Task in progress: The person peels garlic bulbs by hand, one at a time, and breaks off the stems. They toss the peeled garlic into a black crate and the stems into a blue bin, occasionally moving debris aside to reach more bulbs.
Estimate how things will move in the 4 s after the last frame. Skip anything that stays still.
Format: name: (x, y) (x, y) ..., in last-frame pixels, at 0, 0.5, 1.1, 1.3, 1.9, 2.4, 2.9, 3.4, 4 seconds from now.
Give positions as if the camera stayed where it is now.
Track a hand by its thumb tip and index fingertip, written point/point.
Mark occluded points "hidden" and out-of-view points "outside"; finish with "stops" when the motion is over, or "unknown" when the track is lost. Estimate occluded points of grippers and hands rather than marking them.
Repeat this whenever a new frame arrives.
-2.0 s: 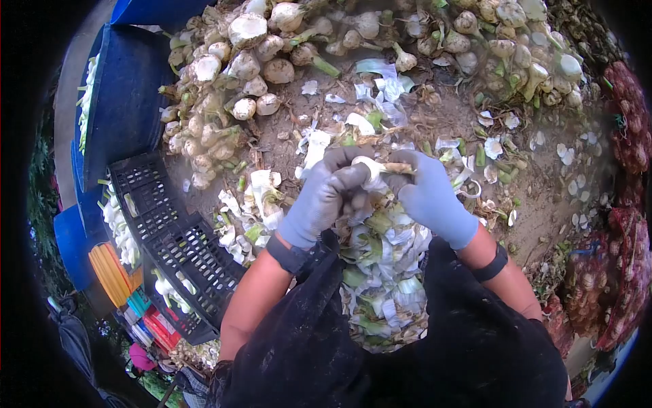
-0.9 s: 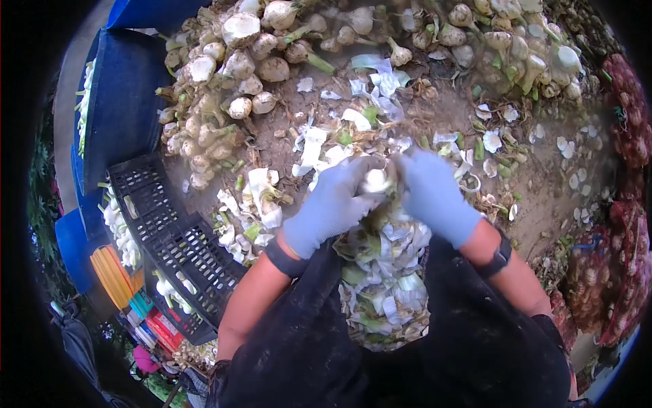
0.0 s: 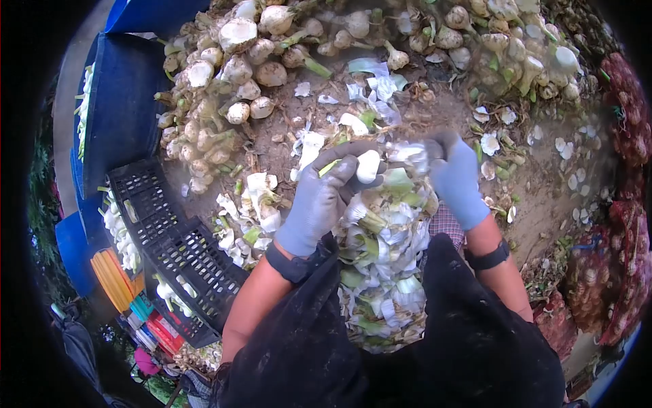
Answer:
small garlic bulb with pale stem: (397, 58) (397, 55) (363, 144) (353, 157) (353, 142) (345, 140) hidden hidden hidden
garlic bulb with thick green stem: hidden outside outside outside outside outside outside (372, 149) (360, 160)
left hand: (352, 157)/(370, 147) (97, 77)/(133, 29) (367, 159)/(369, 117) (360, 168)/(362, 141) (345, 146)/(343, 123) (338, 118)/(355, 114) (301, 14)/(301, 10) (395, 179)/(375, 121) (355, 173)/(359, 143)
right hand: (427, 147)/(426, 143) (397, 46)/(401, 42) (381, 118)/(385, 151) (380, 146)/(379, 173) (379, 155)/(370, 147) (384, 225)/(380, 215) outside (398, 122)/(387, 124) (393, 157)/(382, 161)

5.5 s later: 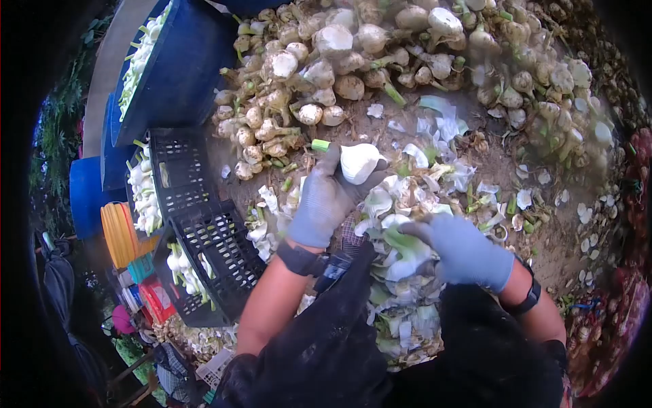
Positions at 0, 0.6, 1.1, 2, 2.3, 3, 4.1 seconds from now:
dirt-speckled garlic bulb with green stem: hidden hidden (414, 201) (403, 200) (384, 207) (351, 176) hidden
round cream garlic bulb: hidden (395, 107) (395, 123) (395, 123) (395, 123) (395, 123) (401, 187)
left hand: (328, 140)/(359, 141) (360, 139)/(352, 117) (422, 230)/(420, 175) (397, 179)/(395, 166) (384, 184)/(391, 181) (327, 152)/(359, 154) (411, 210)/(395, 170)
right hand: (421, 264)/(404, 232) (415, 129)/(406, 120) (437, 188)/(434, 219) (424, 220)/(416, 217) (436, 209)/(429, 202) (373, 245)/(375, 239) (420, 173)/(419, 193)

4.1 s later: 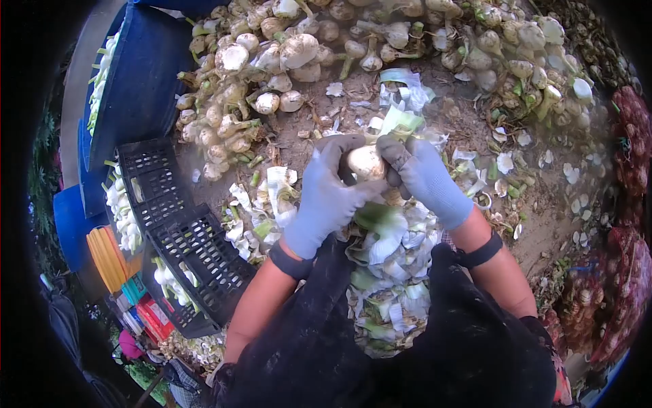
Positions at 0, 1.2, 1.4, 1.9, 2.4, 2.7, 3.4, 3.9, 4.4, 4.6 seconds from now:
round cream garlic bulb: (366, 163) (356, 160) (357, 157) (330, 169) (96, 86) hidden hidden hidden hidden hidden
large flat-bottomed garlic bulb: (298, 51) (298, 51) (298, 51) (298, 51) (298, 51) (296, 40) (365, 172) (374, 164) (364, 160) (365, 161)
left hand: (379, 186)/(356, 146) (336, 150)/(344, 136) (348, 156)/(347, 135) (304, 143)/(328, 139) (103, 117)/(117, 88) (253, 85)/(268, 83) (347, 168)/(362, 141) (390, 185)/(376, 139) (341, 142)/(382, 148) (369, 174)/(367, 153)
right hand: (382, 145)/(385, 167) (380, 192)/(375, 176) (370, 203)/(365, 181) (417, 179)/(421, 172) (373, 173)/(354, 151) (304, 67)/(282, 50) (394, 163)/(396, 176) (410, 154)/(399, 167) (402, 163)/(400, 154) (392, 168)/(385, 164)

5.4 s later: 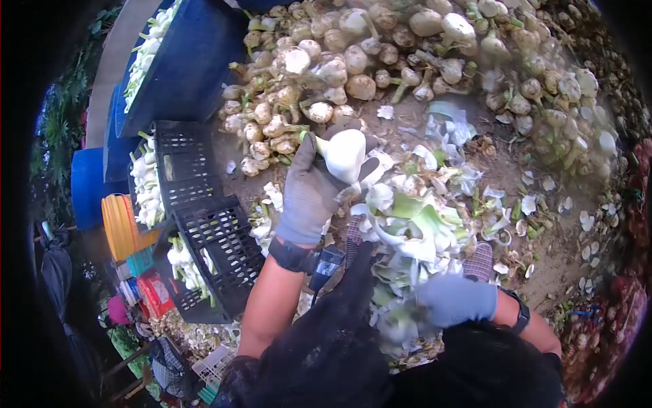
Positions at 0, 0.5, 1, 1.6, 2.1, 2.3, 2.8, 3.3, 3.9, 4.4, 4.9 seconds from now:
large flat-bottomed garlic bulb: (344, 154) (124, 70) hidden hidden hidden hidden hidden hidden hidden hidden hidden
small garlic bulb with dry stem: (360, 128) (360, 128) (422, 185) (417, 191) (419, 188) (415, 186) (411, 201) (417, 174) (397, 201) (445, 176) (445, 208)
small tan garlic bulb: hidden hidden hidden hidden hidden hidden hidden hidden hidden (565, 149) (490, 214)
heap of garlic peels: (410, 260) (410, 260) (410, 260) (410, 260) (410, 260) (410, 260) (410, 260) (429, 273) (404, 323) (455, 306) (455, 306)
left hand: (306, 136)/(344, 127) (320, 111)/(320, 92) (434, 193)/(433, 172) (433, 209)/(429, 176) (432, 184)/(434, 175) (418, 172)/(438, 172) (430, 181)/(423, 167) (419, 157)/(434, 157) (432, 188)/(426, 190) (497, 192)/(498, 163) (488, 230)/(495, 198)
right hand: (426, 304)/(418, 295) (431, 229)/(428, 209) (445, 174)/(440, 175) (443, 186)/(437, 198) (443, 192)/(438, 199) (441, 200)/(441, 186) (431, 223)/(428, 211) (430, 277)/(423, 272) (415, 318)/(410, 313) (569, 159)/(570, 152) (508, 208)/(494, 227)

